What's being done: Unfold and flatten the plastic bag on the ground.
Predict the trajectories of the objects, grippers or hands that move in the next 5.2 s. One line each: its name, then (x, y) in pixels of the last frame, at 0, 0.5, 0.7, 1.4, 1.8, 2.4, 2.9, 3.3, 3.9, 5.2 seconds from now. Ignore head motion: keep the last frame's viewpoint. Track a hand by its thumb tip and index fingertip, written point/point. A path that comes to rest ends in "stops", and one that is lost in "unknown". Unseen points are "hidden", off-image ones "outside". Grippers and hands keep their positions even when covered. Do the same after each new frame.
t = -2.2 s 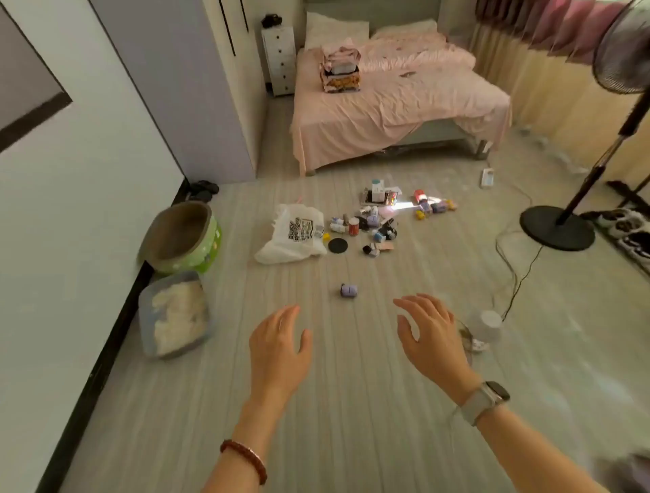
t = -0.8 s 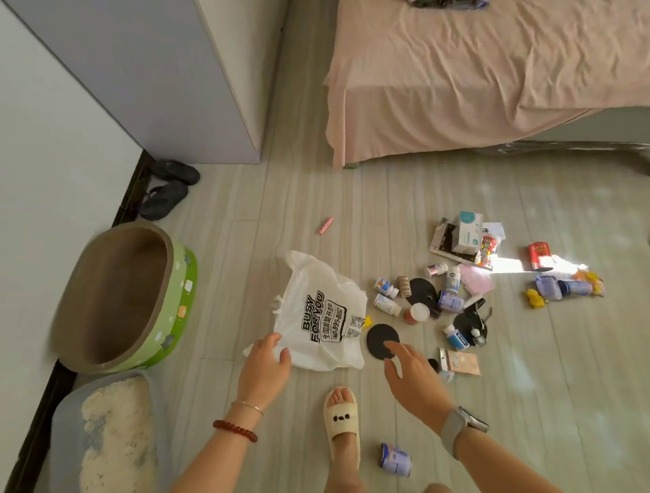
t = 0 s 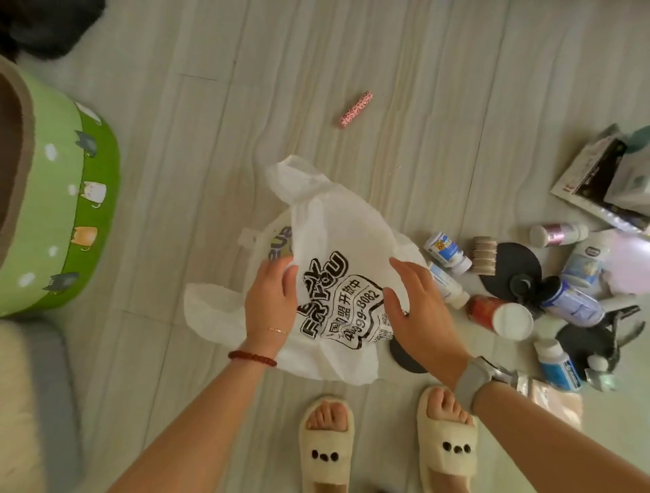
white printed plastic bag: (320, 285) (340, 371) (347, 396) outside outside hidden hidden hidden outside outside
right hand: (381, 287)/(389, 252) (469, 423)/(455, 309) unknown

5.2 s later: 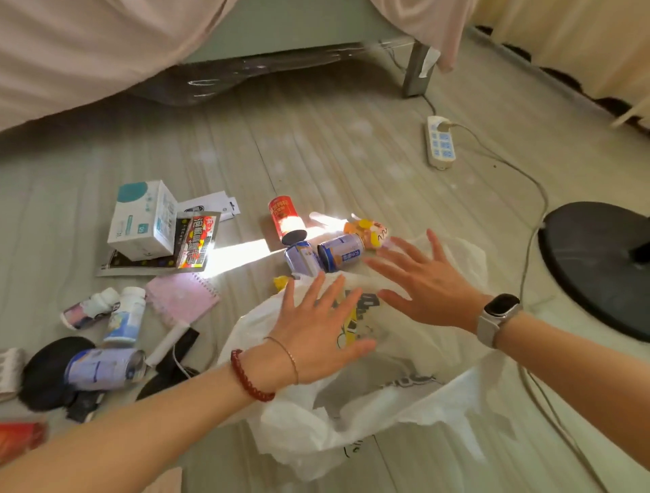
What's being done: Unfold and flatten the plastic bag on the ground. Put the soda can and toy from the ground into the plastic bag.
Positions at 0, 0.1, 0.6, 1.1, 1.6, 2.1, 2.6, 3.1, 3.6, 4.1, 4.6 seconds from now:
white printed plastic bag: (361, 366) (374, 379) (345, 411) (345, 360) (323, 367) (302, 362) (319, 383) (308, 389) (319, 395) stops
purple drink can: (340, 251) (340, 251) (340, 251) (340, 251) (340, 251) (340, 251) (340, 251) (340, 251) (340, 251) (333, 261) (354, 256)
left hand: (372, 337)/(360, 281) (372, 371)/(359, 305) (305, 351)/(294, 303) (349, 402)/(335, 308) (296, 439)/(306, 353) (301, 376)/(293, 339) (299, 424)/(298, 412) (301, 381)/(294, 331) (294, 324)/(295, 305) (301, 284)/(317, 248) (320, 262)/(307, 236)
right hand: (377, 290)/(371, 264) (392, 305)/(384, 271) (389, 354)/(391, 344) (391, 292)/(393, 277) (388, 384)/(374, 331) (332, 329)/(310, 311) (340, 340)/(331, 315) (349, 387)/(338, 325) (334, 301)/(334, 284) (336, 266)/(332, 241) (340, 265)/(353, 234)

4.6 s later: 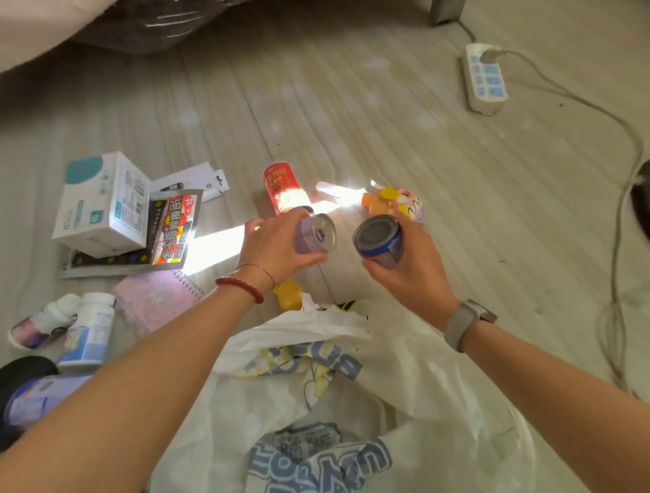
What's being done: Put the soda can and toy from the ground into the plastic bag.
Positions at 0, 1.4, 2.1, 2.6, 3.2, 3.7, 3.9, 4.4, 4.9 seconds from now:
white printed plastic bag: (340, 407) (340, 407) (340, 407) (340, 407) (340, 407) (321, 450) (314, 449) (313, 448) (304, 456)
purple drink can: (315, 234) (284, 430) stops
purple drink can: (379, 240) (372, 425) stops
small yellow toy: (288, 295) (288, 295) (295, 292) (298, 293) (321, 416) (307, 444) (300, 458) stops
orange cartoon toy with clear tube: (391, 203) (391, 203) (385, 204) (387, 234) (398, 300) (324, 404) (329, 388) (336, 385) (336, 385)
left hand: (331, 250)/(312, 214) (289, 353)/(280, 302) (304, 298)/(292, 267) (308, 298)/(296, 274) (338, 381)/(336, 331) (250, 344)/(252, 353) (255, 348)/(254, 344) (244, 315)/(245, 314) (246, 325)/(248, 295)
right hand: (359, 254)/(377, 208) (321, 345)/(318, 303) (387, 248)/(393, 208) (383, 269)/(397, 239) (425, 286)/(409, 264) (348, 396)/(327, 345) (365, 387)/(343, 342) (418, 318)/(413, 318) (346, 342)/(336, 304)

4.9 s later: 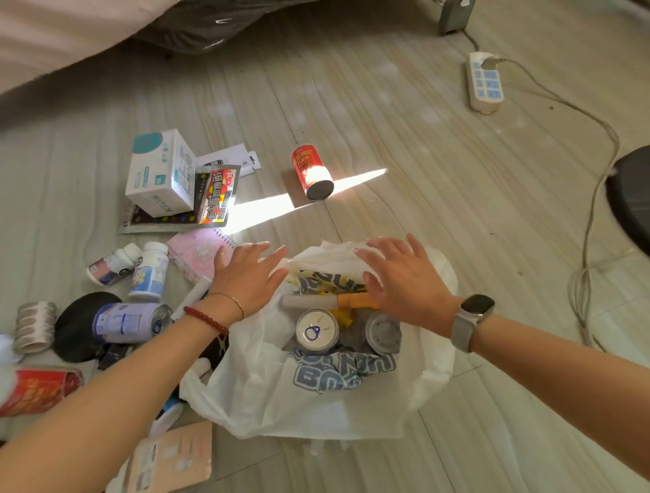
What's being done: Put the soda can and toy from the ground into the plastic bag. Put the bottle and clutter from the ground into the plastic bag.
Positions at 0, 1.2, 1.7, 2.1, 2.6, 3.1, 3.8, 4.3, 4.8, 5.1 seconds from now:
white bottle with bright blue label: (168, 415) (83, 379) (260, 292) (275, 308) (279, 333) stops
flat peach-colored packet: (171, 458) outside (338, 280) (315, 276) (301, 281) (315, 284) (332, 286) stops
small black bottle: hidden outside outside outside hidden hidden outside (56, 417) (332, 331) (351, 356)
small clear bottle with white cap: (201, 375) (201, 375) hidden hidden hidden hidden (202, 378) (164, 352) (358, 291) (353, 325)
left hand: (283, 263)/(282, 243) (114, 387)/(73, 369) (278, 307)/(244, 279) (271, 306)/(249, 276) (221, 273)/(221, 287) (158, 301)/(161, 285) outside/(115, 453) (79, 396)/(67, 383) (346, 344)/(336, 306) (356, 377)/(339, 351)
right hand: (363, 271)/(355, 246) outside/(148, 480) (353, 281)/(346, 261) (336, 273)/(323, 248) (322, 284)/(306, 268) (277, 323)/(255, 302) (191, 402)/(182, 349) (139, 373)/(122, 327) (340, 304)/(352, 269) (358, 322)/(353, 318)

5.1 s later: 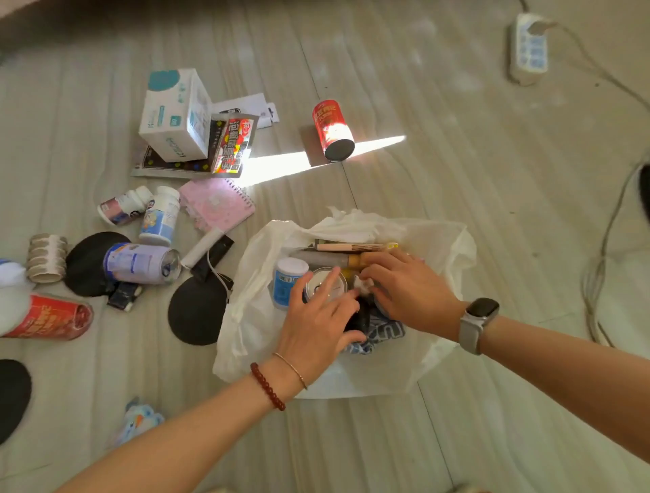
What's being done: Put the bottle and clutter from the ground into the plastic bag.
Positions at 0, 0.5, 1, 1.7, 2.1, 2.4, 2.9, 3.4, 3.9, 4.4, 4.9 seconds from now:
white printed plastic bag: (345, 310) (345, 310) (345, 310) (345, 310) (345, 310) (345, 310) (345, 310) (351, 335) (338, 329) stops
small black bottle: (359, 316) (355, 337) (355, 337) (355, 337) (355, 337) (355, 337) (355, 337) hidden hidden hidden hidden
small clear bottle with white cap: (364, 287) (358, 315) (358, 315) hidden hidden hidden hidden hidden hidden hidden hidden
small light blue cartoon trinket: (139, 423) (139, 423) (139, 423) (139, 428) (100, 394) (81, 317) (332, 353) hidden hidden hidden hidden
round coaster with bear face and black back: (200, 309) (200, 309) (200, 309) (197, 308) (186, 296) (139, 271) (354, 292) (327, 349) stops
white tube: (202, 248) (202, 248) (202, 248) (202, 248) (202, 248) (202, 248) (202, 248) (202, 248) (204, 254) (211, 235) (315, 269)
flat black stick: (212, 257) (212, 257) (212, 257) (212, 257) (212, 257) (212, 257) (212, 257) (212, 257) (214, 264) (226, 245) (357, 230)
left hand: (362, 336)/(348, 310) (315, 401)/(321, 345) (312, 361)/(320, 345) (165, 436)/(144, 396) (125, 393)/(92, 364) (115, 319)/(74, 281) (339, 393)/(328, 338) (262, 318)/(269, 300) (167, 266)/(171, 248) (188, 242)/(186, 232) (301, 271)/(303, 249)
right hand: (371, 283)/(365, 280) (403, 393)/(392, 340) (375, 396)/(361, 367) (181, 356)/(180, 305) (179, 309)/(184, 305) (178, 238)/(157, 236) (373, 250)/(351, 245) (333, 319)/(313, 298) (228, 254)/(224, 241) (224, 235)/(228, 227) (361, 218)/(353, 201)

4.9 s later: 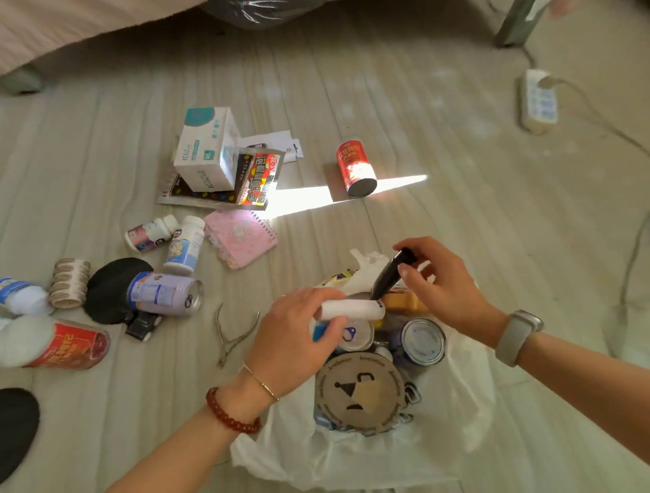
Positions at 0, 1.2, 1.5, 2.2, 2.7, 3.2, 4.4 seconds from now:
white printed plastic bag: (371, 386) (371, 386) (371, 386) (371, 386) (371, 386) (371, 386) (388, 375)
white tube: (350, 310) (374, 311) stops
flat black stick: (392, 272) (399, 317) stops
purple drink can: (165, 294) (179, 295) (179, 301) (228, 259) (419, 447) (452, 454) (447, 386)
metal nippers: (232, 338) (222, 348) (221, 345) (307, 226) (411, 351) (464, 403) hidden
left hand: (343, 315)/(345, 292) (180, 325)/(179, 273) (189, 321)/(174, 285) (261, 288)/(225, 225) (422, 487)/(421, 416) (437, 442)/(436, 391) (426, 397)/(430, 367)
right hand: (399, 262)/(391, 245) (236, 337)/(209, 326) (237, 332)/(229, 329) (317, 220)/(306, 219) (422, 331)/(413, 330) (483, 345)/(487, 303) (533, 309)/(527, 287)

